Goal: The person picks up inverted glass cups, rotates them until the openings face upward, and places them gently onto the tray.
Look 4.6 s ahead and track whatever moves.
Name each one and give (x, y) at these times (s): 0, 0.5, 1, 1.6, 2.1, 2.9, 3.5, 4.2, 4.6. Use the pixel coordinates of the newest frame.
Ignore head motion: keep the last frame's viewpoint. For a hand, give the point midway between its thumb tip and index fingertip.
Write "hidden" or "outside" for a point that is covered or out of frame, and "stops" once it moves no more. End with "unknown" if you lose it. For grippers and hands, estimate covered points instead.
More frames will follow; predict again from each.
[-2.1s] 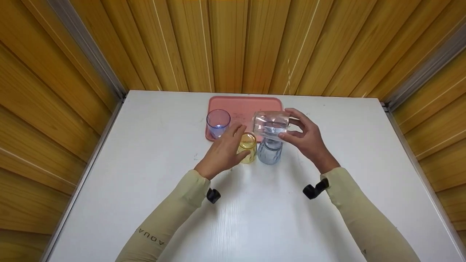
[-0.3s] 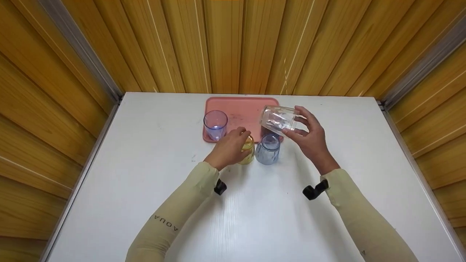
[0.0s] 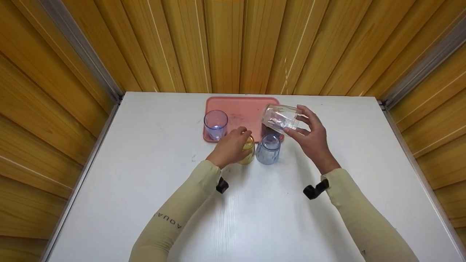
clear colorless glass cup: (280, 118) (282, 116) (285, 114) (287, 113) (284, 110) (284, 106) (283, 105) (282, 103) hidden
yellow glass cup: (246, 150) (246, 149) (240, 150) (237, 151) (236, 152) (236, 152) (236, 151) (236, 152) hidden
left hand: (257, 145) (256, 145) (251, 147) (248, 150) stops
right hand: (295, 119) (298, 116) (300, 116) (301, 114) (298, 111) (296, 106) (294, 105) (292, 102) unknown

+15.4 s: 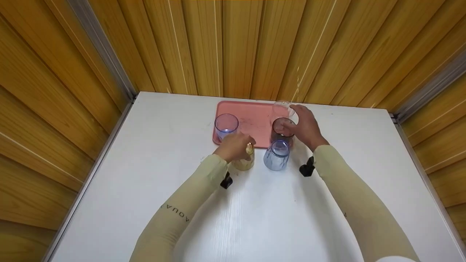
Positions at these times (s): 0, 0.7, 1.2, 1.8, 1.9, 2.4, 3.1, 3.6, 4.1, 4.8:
right hand: (290, 116) (288, 122) (288, 125) (287, 133) (286, 135) (281, 140) (280, 146) (278, 152) (275, 155) (274, 156)

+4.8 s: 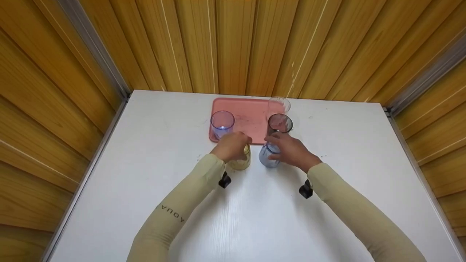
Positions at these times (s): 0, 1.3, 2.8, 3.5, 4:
yellow glass cup: (240, 156) (240, 166) stops
light blue faceted glass cup: (270, 154) (270, 147) (271, 144) (271, 148) (272, 153)
left hand: (253, 155) (265, 151) (269, 148) (270, 153) (271, 155)
right hand: (270, 152) (272, 144) (274, 139) (271, 148) (272, 153)

